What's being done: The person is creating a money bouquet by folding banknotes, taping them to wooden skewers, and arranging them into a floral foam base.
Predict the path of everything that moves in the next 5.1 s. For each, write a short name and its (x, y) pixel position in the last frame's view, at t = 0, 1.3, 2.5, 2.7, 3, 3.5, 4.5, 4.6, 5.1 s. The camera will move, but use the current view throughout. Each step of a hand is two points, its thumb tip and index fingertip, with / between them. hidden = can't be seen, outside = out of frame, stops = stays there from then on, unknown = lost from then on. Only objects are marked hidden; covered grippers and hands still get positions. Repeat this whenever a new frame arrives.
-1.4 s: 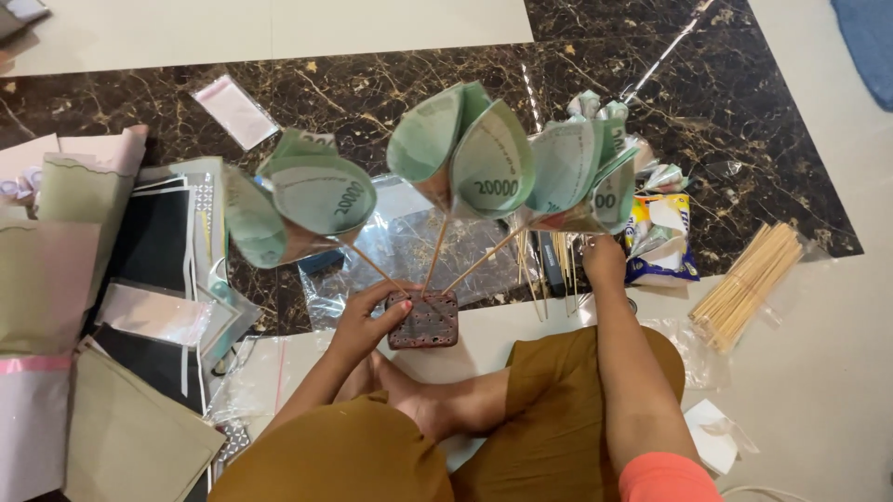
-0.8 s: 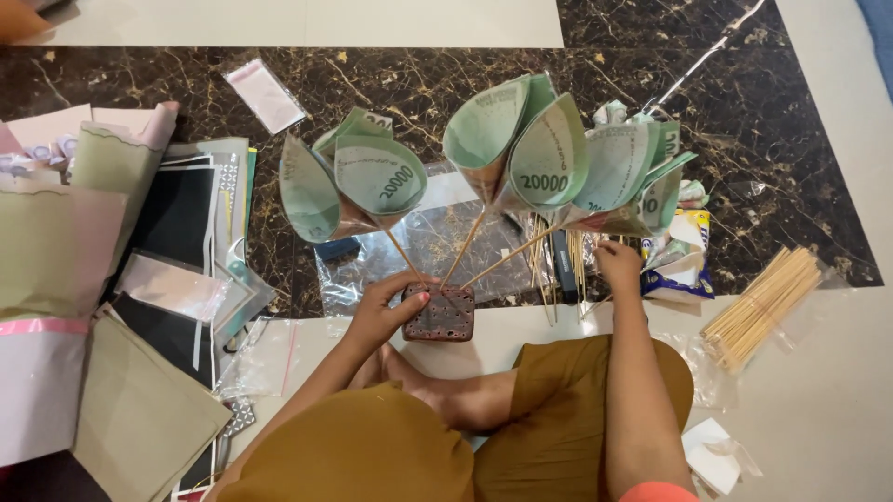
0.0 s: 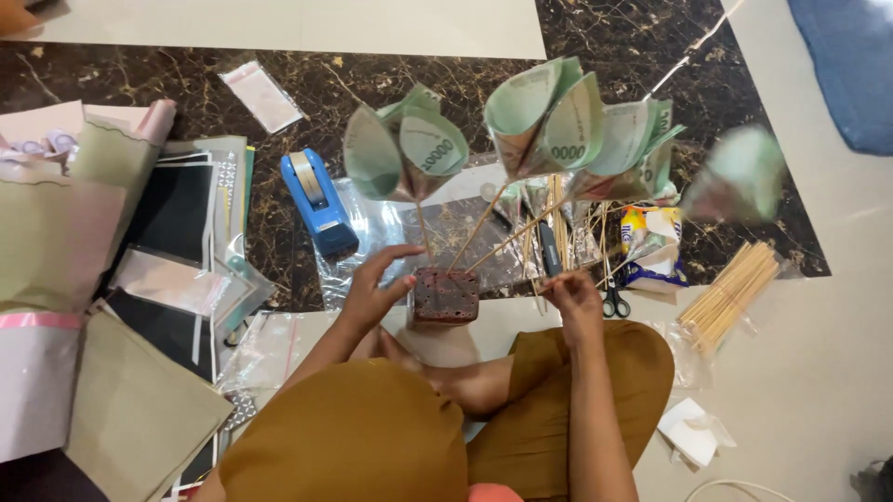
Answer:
foam block with banknote flowers: (445, 294) (439, 296) (442, 297) (443, 298) (441, 298) (440, 299) (435, 296) (430, 298) (431, 306)
multi-cone banknote flower on skewer: (719, 188) (591, 256) (595, 254) (604, 251) (612, 243) (626, 238) (583, 249) (537, 227) (277, 183)
left hand: (415, 279)/(419, 252) (442, 325)/(437, 259) (443, 329)/(442, 269) (443, 330)/(442, 269) (444, 330)/(442, 269) (444, 330)/(442, 270) (443, 331)/(436, 266) (444, 333)/(437, 261) (406, 290)/(406, 287)
right hand: (556, 280)/(562, 277) (460, 293)/(456, 293) (463, 297)/(458, 294) (465, 297)/(459, 294) (463, 297)/(460, 295) (465, 297)/(463, 293) (451, 296)/(448, 296) (444, 294)/(439, 296) (412, 292)/(407, 288)

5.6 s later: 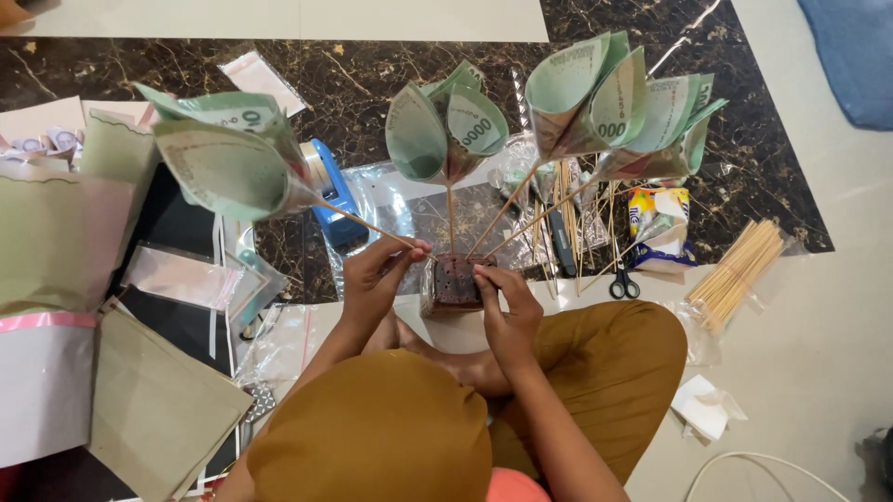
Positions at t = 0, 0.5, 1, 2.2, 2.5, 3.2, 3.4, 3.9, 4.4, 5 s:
foam block with banknote flowers: (456, 283) (457, 281) (458, 282) (459, 280) (459, 279) (459, 281) (459, 280) (452, 278) (447, 267) (446, 268)
multi-cone banknote flower on skewer: (251, 167) (289, 144) (282, 141) (314, 143) (314, 145) (319, 146) (319, 148) (290, 146) (289, 135) (289, 135)
left hand: (421, 249)/(424, 245) (427, 248)/(431, 244) (427, 247)/(431, 240) (431, 251)/(435, 247) (433, 253)/(435, 249) (435, 255)/(438, 250) (435, 254)/(437, 251) (427, 260)/(426, 251) (438, 276)/(432, 241) (436, 276)/(433, 241)
right hand: (479, 276)/(475, 269) (477, 274)/(475, 267) (481, 270)/(502, 256) (479, 273)/(488, 258) (479, 274)/(488, 258) (480, 274)/(490, 257) (479, 273)/(489, 256) (510, 248)/(516, 234) (610, 239)/(610, 232) (611, 217)/(603, 212)

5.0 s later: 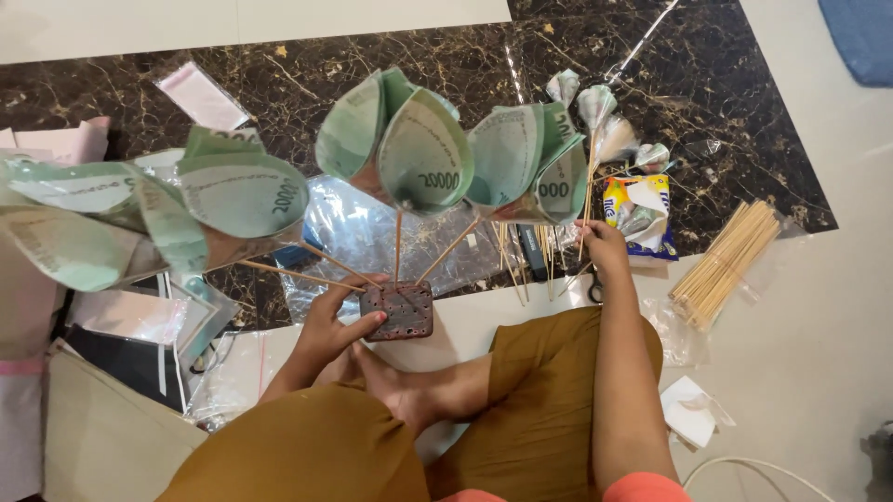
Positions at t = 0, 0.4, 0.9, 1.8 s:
slim banknote flower on skewer: (594, 116) (579, 106) (765, 245) (769, 247)
left hand: (386, 320)/(382, 281) (392, 322)/(386, 286) (397, 325)/(387, 290) (388, 333)/(390, 298)
right hand: (588, 228)/(580, 222) (551, 278)/(547, 260) (497, 297)/(489, 289) (468, 302)/(469, 297)

